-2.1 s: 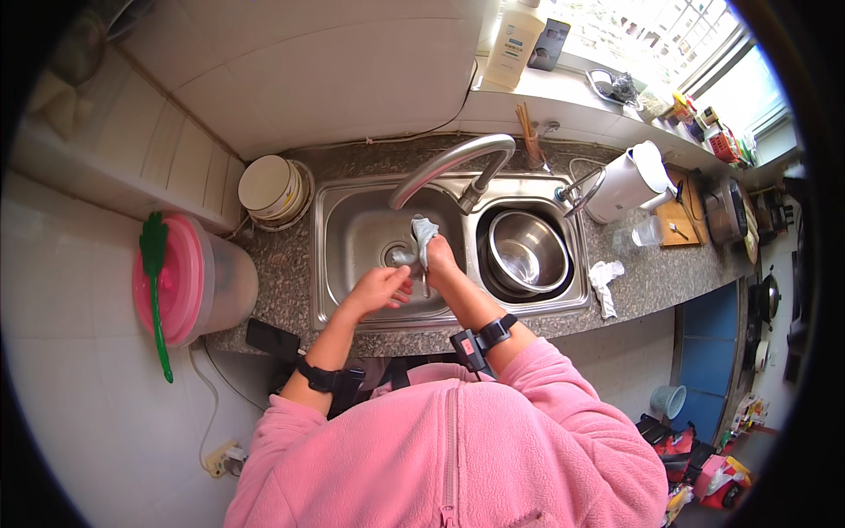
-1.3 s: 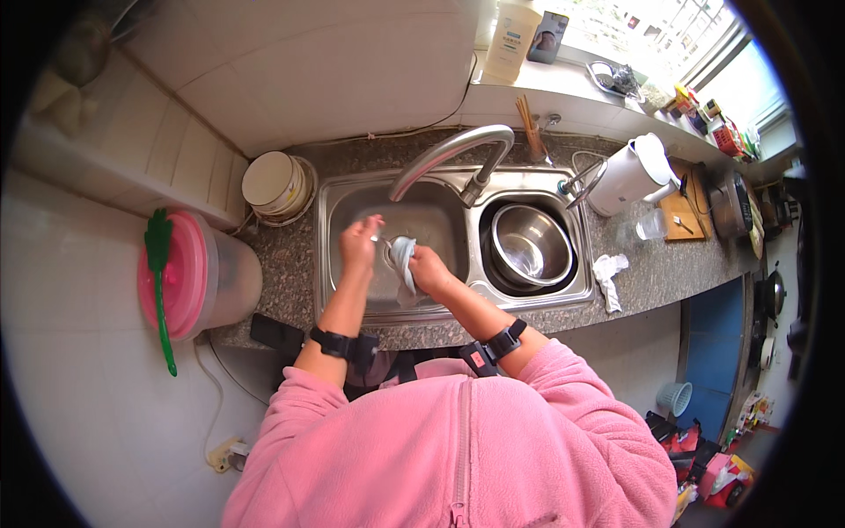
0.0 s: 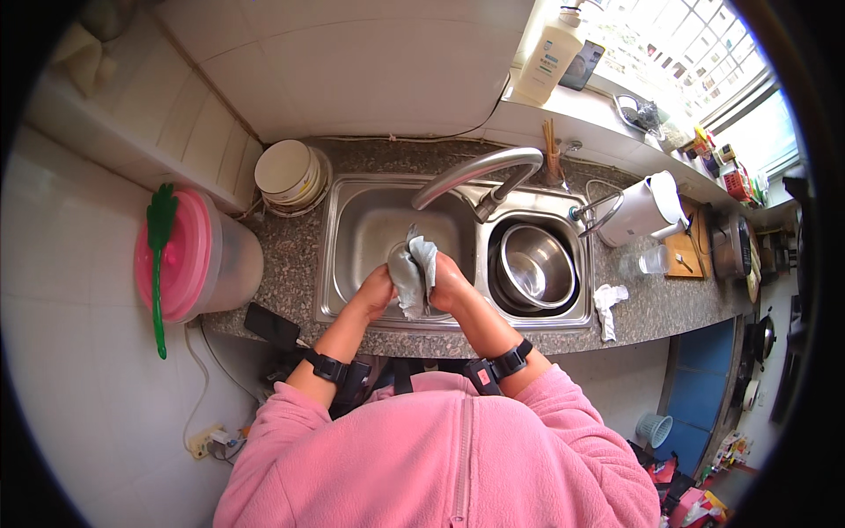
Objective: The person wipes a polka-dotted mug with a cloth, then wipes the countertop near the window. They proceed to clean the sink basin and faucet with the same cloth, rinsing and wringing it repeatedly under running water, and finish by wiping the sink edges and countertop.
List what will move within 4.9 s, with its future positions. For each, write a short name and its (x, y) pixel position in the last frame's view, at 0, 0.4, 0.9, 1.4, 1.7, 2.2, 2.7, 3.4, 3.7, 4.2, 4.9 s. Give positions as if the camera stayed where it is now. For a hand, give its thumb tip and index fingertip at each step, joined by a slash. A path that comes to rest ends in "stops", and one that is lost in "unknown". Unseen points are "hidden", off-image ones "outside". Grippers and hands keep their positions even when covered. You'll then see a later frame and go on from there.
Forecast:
light blue-grey cloth: (411, 273) (401, 261) (370, 235) (380, 235) (395, 256) (402, 286) (358, 302) (355, 299) (389, 272) (401, 282) (460, 178)
metal spoon: (426, 290) (420, 295) (395, 268) (392, 263) (376, 291) (432, 256) (589, 161) (559, 150) (553, 147) stops
left hand: (402, 263)/(414, 262) (396, 253)/(403, 246) (369, 232)/(378, 233) (374, 237)/(385, 232) (393, 255)/(402, 252) (396, 283)/(405, 282) (354, 297)/(365, 298) (340, 300)/(348, 289) (383, 281)/(389, 257) (390, 284)/(402, 276) (301, 376)/(306, 359)
right hand: (414, 243)/(404, 254) (404, 269)/(397, 267) (397, 281)/(396, 291) (396, 275)/(389, 290) (418, 252)/(419, 252) (462, 233)/(459, 237) (597, 162)/(600, 162) (559, 158)/(565, 154) (405, 269)/(402, 259) (392, 276)/(386, 281) (423, 176)/(460, 163)

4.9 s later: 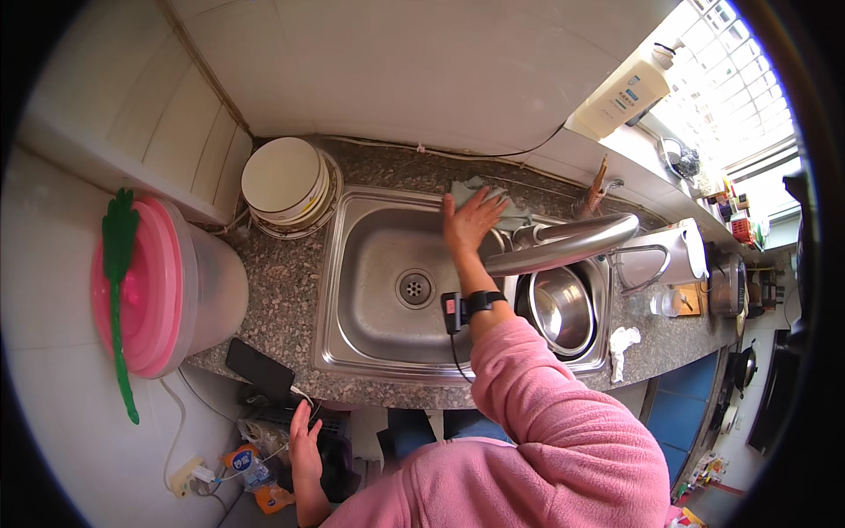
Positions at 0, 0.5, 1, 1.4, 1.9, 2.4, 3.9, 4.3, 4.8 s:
light blue-grey cloth: (488, 203) (363, 202) (363, 367) (496, 339) (486, 344) (542, 239) (452, 326) (449, 319) (446, 277)
left hand: (298, 429)/(300, 404) (294, 436)/(297, 409) (292, 422)/(302, 390) (308, 392)/(321, 364) (317, 383)/(329, 359) (328, 385)/(337, 360) (435, 333)/(432, 308) (430, 318)/(434, 320) (434, 269)/(433, 261)
right hand: (445, 196)/(489, 185) (328, 236)/(344, 196) (385, 398)/(378, 384) (510, 348)/(507, 341) (495, 366)/(503, 343) (544, 249)/(551, 234) (468, 327)/(451, 325) (467, 324)/(474, 313) (488, 263)/(498, 230)

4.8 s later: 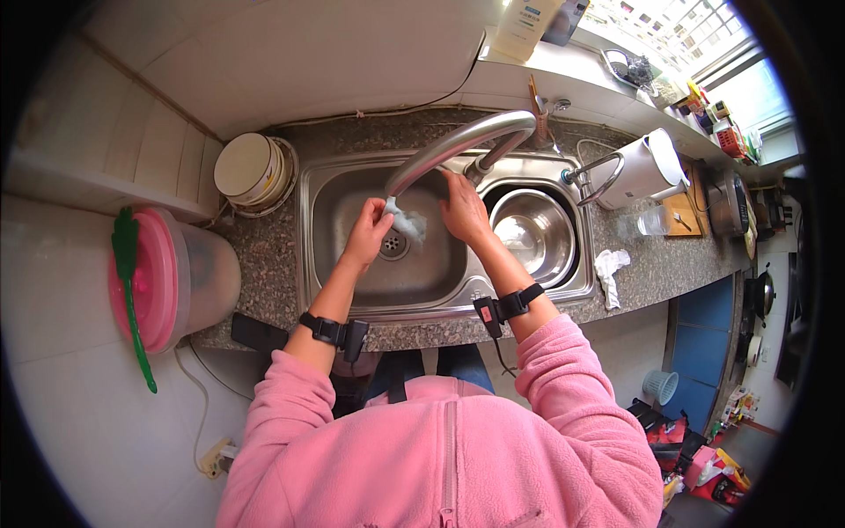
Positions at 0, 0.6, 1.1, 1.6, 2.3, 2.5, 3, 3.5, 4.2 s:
light blue-grey cloth: (404, 222) (402, 209) (368, 216) (365, 221) (366, 221) (374, 222) (377, 224) (388, 220) (389, 235)
left hand: (391, 216)/(390, 209) (395, 209)/(393, 196) (366, 223)/(361, 215) (367, 213)/(382, 209) (372, 220)/(388, 218) (376, 217)/(390, 217) (388, 231)/(379, 211) (370, 230)/(365, 223) (379, 225)/(391, 224)
right hand: (445, 203)/(447, 170) (412, 214)/(418, 200) (383, 211)/(386, 206) (358, 218)/(365, 214) (363, 220)/(368, 221) (364, 217)/(368, 217) (387, 227)/(390, 229) (411, 203)/(410, 197) (388, 215)/(388, 211)

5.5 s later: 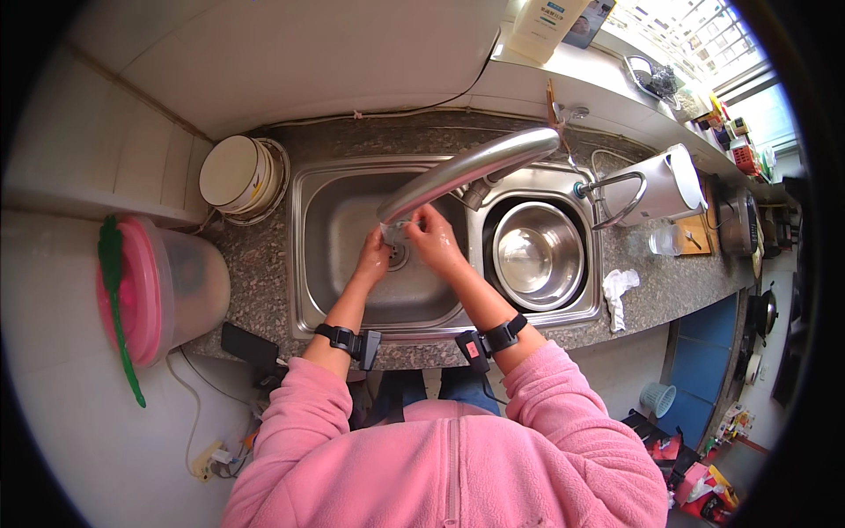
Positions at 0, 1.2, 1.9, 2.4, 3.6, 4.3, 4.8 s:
light blue-grey cloth: (395, 235) (408, 240) (396, 264) (387, 278) (385, 259) (395, 252) (381, 291)
left hand: (393, 244)/(385, 220) (387, 281)/(399, 238) (388, 273)/(383, 261) (402, 291)/(399, 285) (378, 268)/(370, 267) (393, 269)/(393, 257) (380, 278)/(382, 273)
right hand: (406, 225)/(415, 224) (402, 245)/(399, 254) (399, 271)/(409, 269) (399, 280)/(400, 270) (389, 264)/(392, 250) (404, 261)/(411, 250) (368, 298)/(393, 300)

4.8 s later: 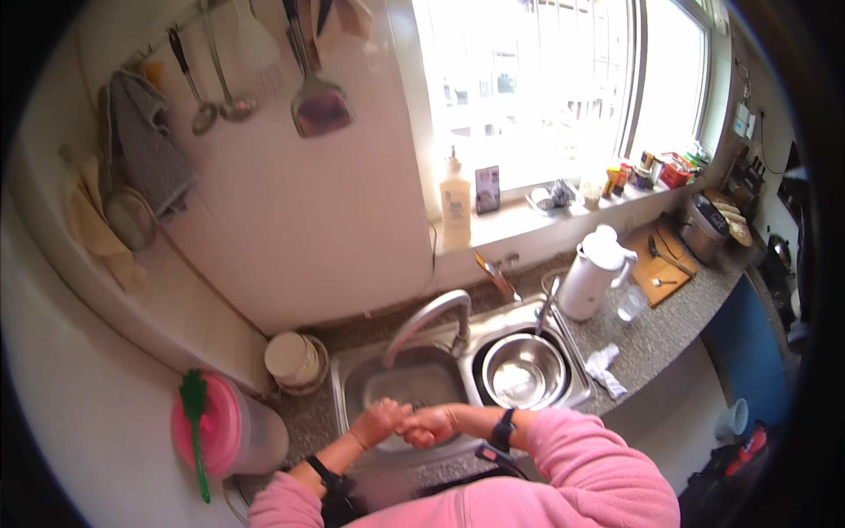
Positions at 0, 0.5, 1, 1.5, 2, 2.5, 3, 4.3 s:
light blue-grey cloth: (403, 424) (409, 413) (412, 413) (399, 421) (412, 408) (401, 405) (413, 393) (413, 390)
left hand: (401, 417)/(402, 413) (403, 418)/(400, 418) (422, 425)/(418, 428) (393, 412)/(392, 406) (402, 416)/(403, 411) (402, 391)/(405, 389) (398, 407)/(395, 400) (402, 405)/(405, 397)
right hand: (394, 428)/(412, 428) (410, 421)/(420, 420) (418, 411)/(423, 406) (399, 422)/(411, 426) (428, 397)/(423, 397) (410, 400)/(409, 393) (434, 375)/(433, 376) (383, 392)/(351, 408)

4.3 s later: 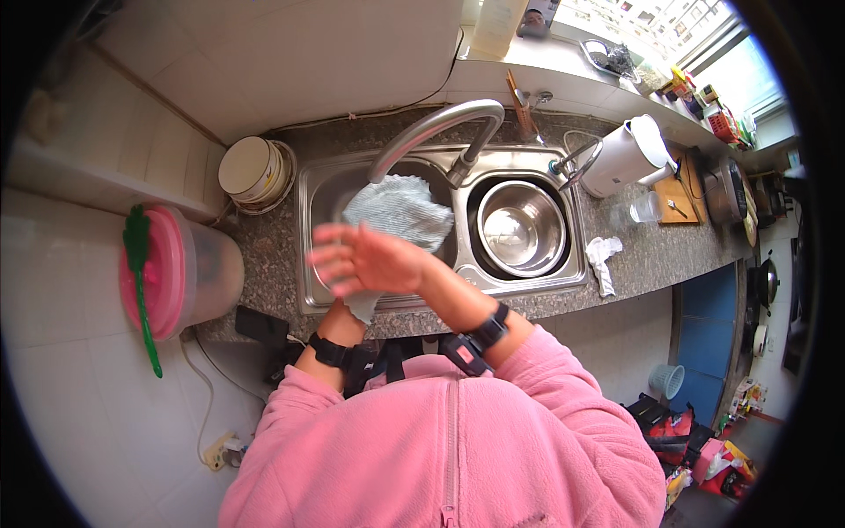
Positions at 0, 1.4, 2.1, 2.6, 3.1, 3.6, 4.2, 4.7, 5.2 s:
light blue-grey cloth: (396, 218) (406, 243) (408, 244) (483, 187) (458, 205) (400, 295) (471, 275) (387, 244) (426, 149)
left hand: (380, 235)/(384, 225) (402, 216)/(387, 197) (434, 249)/(412, 229) (357, 321)/(353, 297) (370, 320)/(376, 308) (332, 323)/(340, 313) (337, 308)/(344, 301) (372, 234)/(394, 234) (424, 169)/(430, 153)
right hand: (364, 221)/(317, 241) (409, 232)/(408, 220) (428, 235)/(405, 239) (471, 193)/(483, 186) (436, 232)/(453, 197) (390, 331)/(385, 299) (477, 297)/(469, 288) (431, 265)/(438, 234) (449, 281)/(456, 250)

